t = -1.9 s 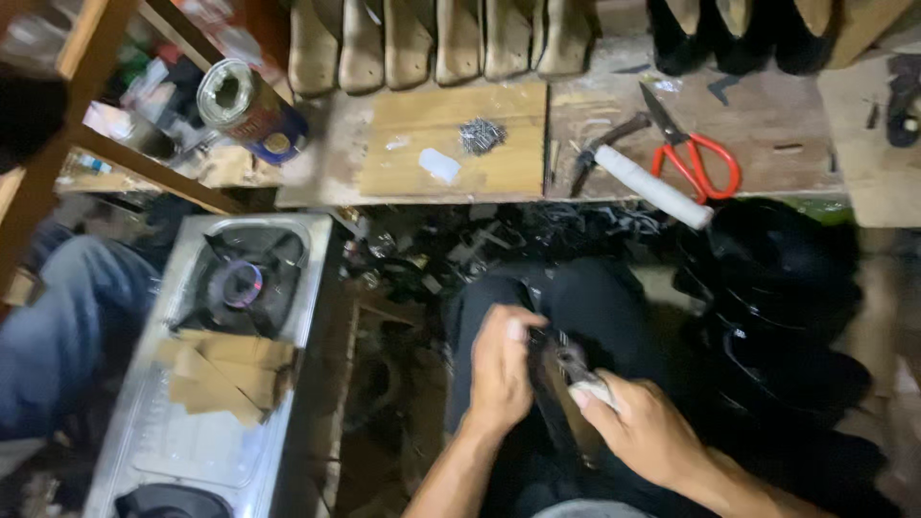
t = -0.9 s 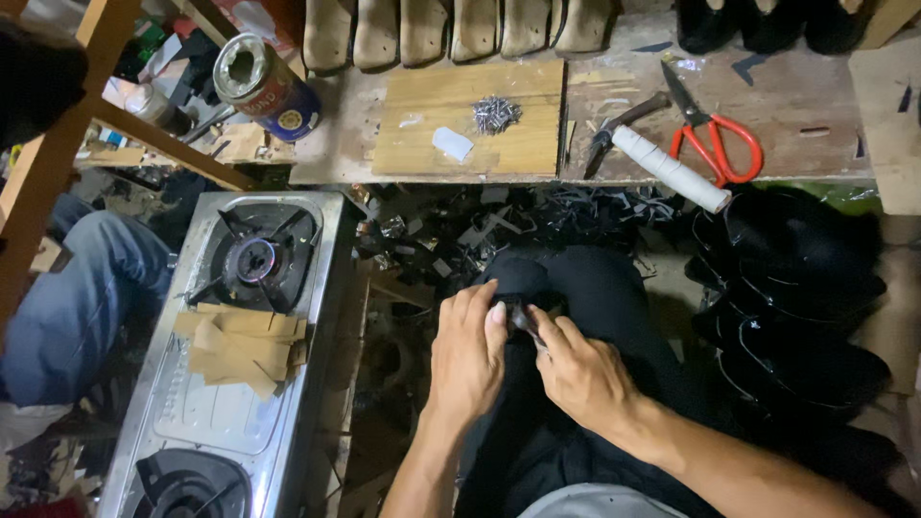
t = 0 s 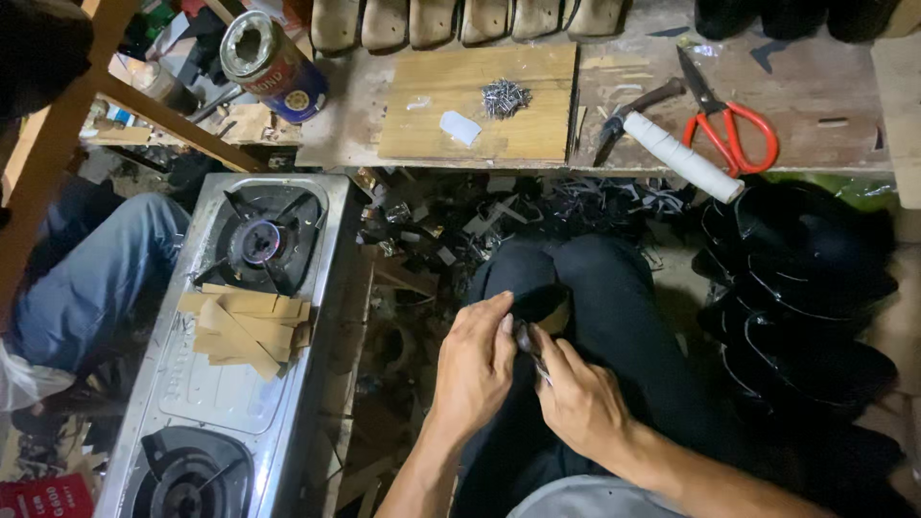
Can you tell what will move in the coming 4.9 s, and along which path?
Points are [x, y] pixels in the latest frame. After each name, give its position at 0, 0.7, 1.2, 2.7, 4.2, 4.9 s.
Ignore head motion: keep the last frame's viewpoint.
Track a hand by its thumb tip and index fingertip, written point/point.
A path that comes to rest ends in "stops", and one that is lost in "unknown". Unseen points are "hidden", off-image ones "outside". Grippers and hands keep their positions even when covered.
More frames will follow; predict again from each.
black shoe on a wooden last: [527, 324] [533, 335] [525, 336] [585, 294] [583, 303] [572, 302]
pincers with white-wrapped handles: [535, 355] [548, 381] [541, 419] [616, 413] stops
hammer with white-wrapped handle: [665, 147] [665, 147] [665, 147] [653, 135] [570, 338] [644, 342]
left hand: [505, 325]/[505, 297] [514, 353]/[517, 313] [498, 353]/[505, 317] [540, 336]/[530, 286] [543, 342]/[517, 291] [537, 348]/[512, 297]
right hand: [538, 367]/[535, 323] [546, 408]/[541, 373] [535, 407]/[523, 416] [645, 144]/[657, 105] [559, 361]/[556, 339] [626, 354]/[625, 316]

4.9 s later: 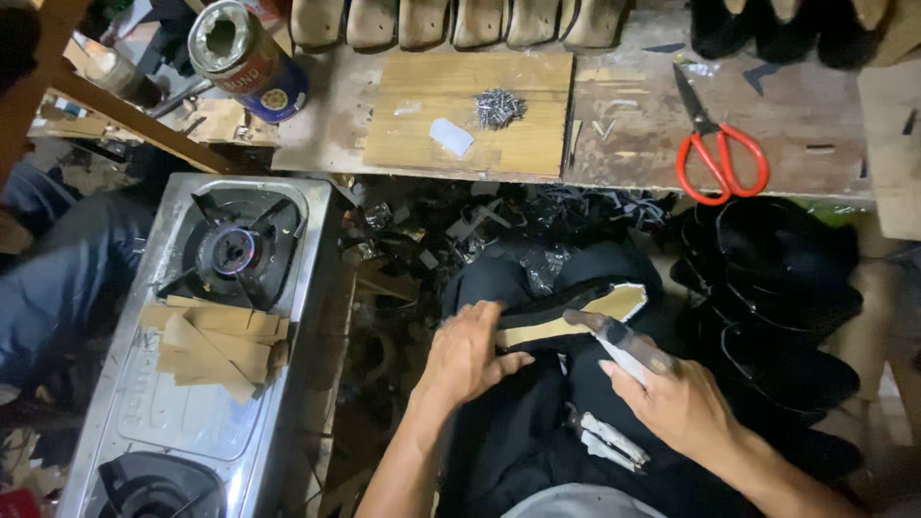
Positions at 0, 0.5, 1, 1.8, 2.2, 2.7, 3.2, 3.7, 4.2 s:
black shoe on a wooden last: [561, 317] [576, 314] [575, 317] [579, 313] [577, 321] [572, 328] [552, 367] stops
hammer with white-wrapped handle: [633, 360] [671, 359] [664, 337] [687, 333] [720, 348] [709, 360] [680, 380] [713, 404] [714, 417]
left hand: [525, 362]/[500, 310] [544, 337]/[551, 278] [543, 337]/[549, 283] [545, 328]/[548, 281] [601, 348]/[581, 300] [590, 333]/[586, 302] [543, 344]/[543, 305] [523, 331]/[528, 306] [523, 316]/[531, 301]
right hand: [613, 370]/[613, 331] [622, 350]/[625, 341] [643, 348]/[655, 331] [662, 347]/[670, 344] [689, 356]/[691, 343] [689, 383]/[682, 340] [655, 402]/[641, 348] [651, 430]/[645, 398] [651, 418]/[663, 387]

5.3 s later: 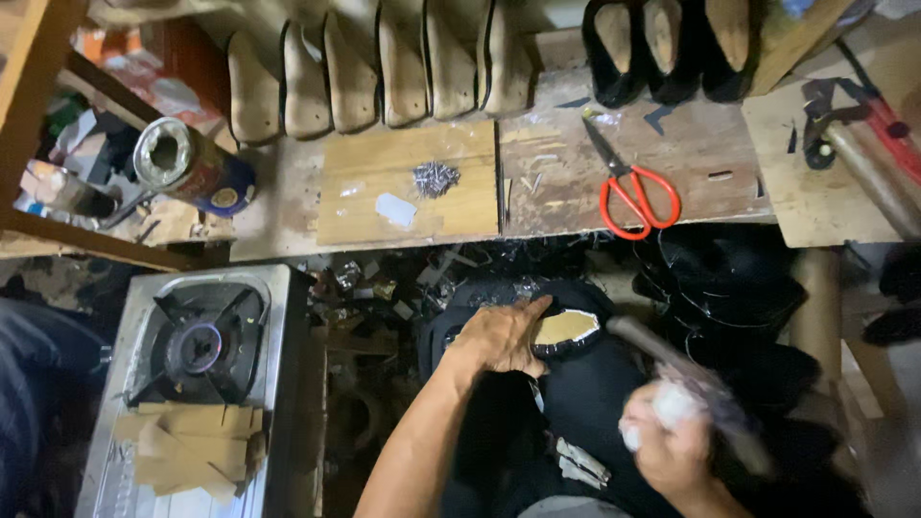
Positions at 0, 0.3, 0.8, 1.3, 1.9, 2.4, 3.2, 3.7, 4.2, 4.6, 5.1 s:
black shoe on a wooden last: [544, 331] [541, 334] [543, 334] [538, 361] [532, 361] [534, 355] [534, 355] [534, 355] [534, 355] [531, 356] [535, 338]
pincers with white-wrapped handles: [580, 463] [580, 463] [580, 463] [580, 463] [569, 451] hidden hidden hidden [618, 472] stops
hammer with white-wrapped handle: [673, 403] [663, 411] [608, 369] [547, 204] [555, 208] stops
tan cardboard strip: hidden hidden hidden hidden hidden hidden [176, 456] [168, 330] [388, 384] [567, 380] [544, 354]
left hand: [540, 381]/[547, 296] [541, 384]/[546, 298] [546, 383]/[548, 292] [569, 402]/[550, 332] [482, 349]/[471, 323] [436, 370]/[426, 351] [215, 470]/[184, 460] [176, 346]/[152, 333] [335, 451]/[336, 437] [474, 420]/[462, 377] [471, 328]/[485, 323]
right hand: [627, 401]/[635, 383] [608, 398]/[618, 380] [586, 379]/[597, 362] [548, 225]/[547, 181] [573, 468]/[569, 435] [637, 457]/[618, 448] [586, 413]/[579, 390] [588, 406]/[586, 391] [572, 416]/[558, 370] [623, 376]/[615, 364] [583, 340]/[574, 331]

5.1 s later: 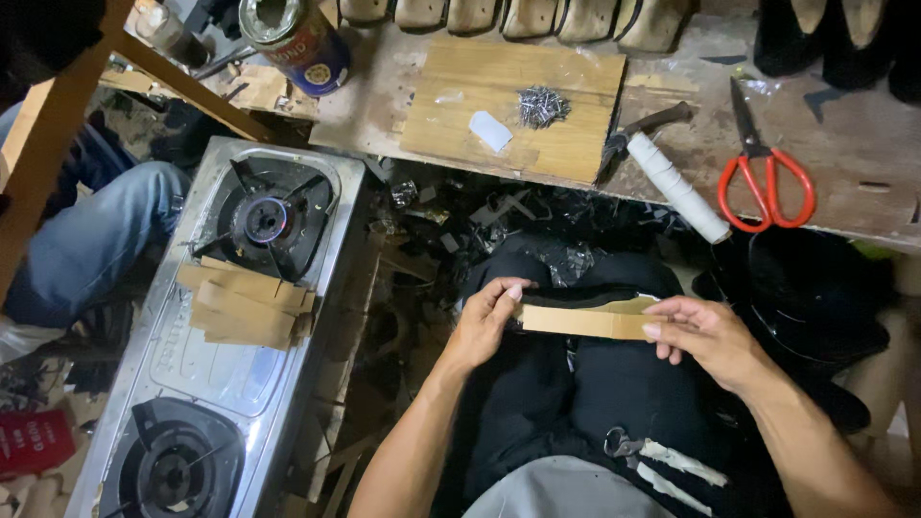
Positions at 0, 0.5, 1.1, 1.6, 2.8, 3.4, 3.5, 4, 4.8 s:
black shoe on a wooden last: [587, 307] [579, 310] [576, 310] [577, 306] [571, 307] [580, 307] [581, 306] [575, 310] [575, 279]
hammer with white-wrapped handle: [665, 176] [665, 176] [665, 176] [659, 175] [693, 353] [617, 364] [603, 353] [642, 274] [706, 179]
tan cardboard strip: [590, 324] [583, 318] [584, 311] [584, 307] [579, 307] [587, 308] [591, 308] [579, 312] hidden
left hand: [527, 278]/[540, 277] [523, 282]/[537, 278] [539, 301]/[530, 279] [542, 291]/[532, 271] [532, 297]/[525, 279] [526, 290]/[532, 279] [518, 279]/[534, 278] [537, 295]/[534, 284] [548, 325]/[587, 342]
right hand: [637, 323]/[628, 311] [626, 311]/[620, 302] [635, 294]/[638, 275] [656, 194]/[666, 147] [692, 362]/[705, 346] [599, 369]/[604, 336] [592, 371]/[596, 332] [629, 289]/[653, 244] [570, 370]/[609, 292]

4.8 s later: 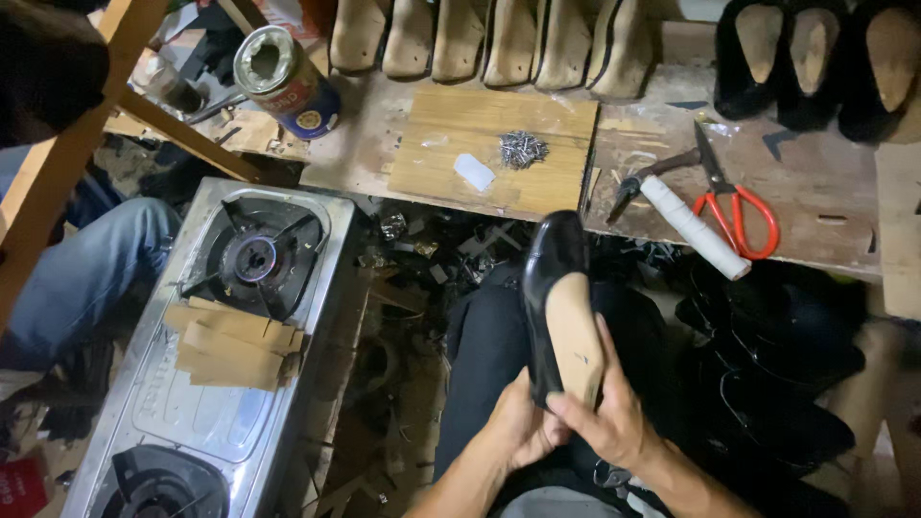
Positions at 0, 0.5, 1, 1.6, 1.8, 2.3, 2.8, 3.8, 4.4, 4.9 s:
black shoe on a wooden last: [561, 309] [642, 162] [693, 36] [681, 50] stops
wooden shoe last: [622, 50] [622, 50] [622, 50] [622, 50] [620, 25] [642, 115] [534, 323] [173, 253] [330, 255] [547, 352]
left hand: [537, 356]/[576, 372] [521, 334]/[522, 335] [523, 331]/[524, 330] [522, 335]/[524, 335] [525, 335]/[525, 335] [529, 328]/[529, 325] [466, 310]/[471, 290] unknown
right hand: [560, 401]/[594, 322] [635, 197]/[673, 138] [659, 10]/outside [580, 68]/[599, 19] [570, 89]/[595, 39] [726, 103]/[716, 95] [614, 332]/[613, 291] [183, 250]/[194, 231] [363, 246]/[368, 228] [593, 357]/[589, 323]

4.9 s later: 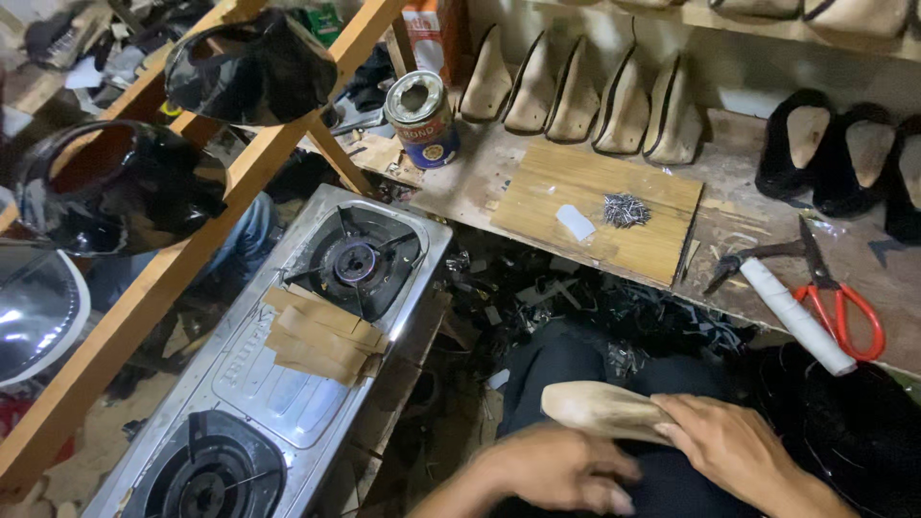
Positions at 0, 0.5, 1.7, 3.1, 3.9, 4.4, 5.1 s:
wooden shoe last: [612, 411] [635, 412] [635, 412] [626, 418] [626, 421] [634, 445] [637, 457]
glossy black shoe upper: [252, 72] [262, 68] [574, 412] [597, 417] [597, 420] [611, 418] [618, 426]
left hand: [615, 494]/[635, 471] [328, 64]/[282, 17] [501, 394]/[520, 372] [536, 382]/[529, 392] [533, 382]/[530, 390] [524, 398]/[520, 401] [528, 411]/[526, 419]
right hand: [657, 429]/[656, 393] [672, 458]/[676, 431] outside [694, 439]/[704, 413] [695, 447]/[704, 420] [715, 480]/[710, 436] [728, 488]/[728, 450]

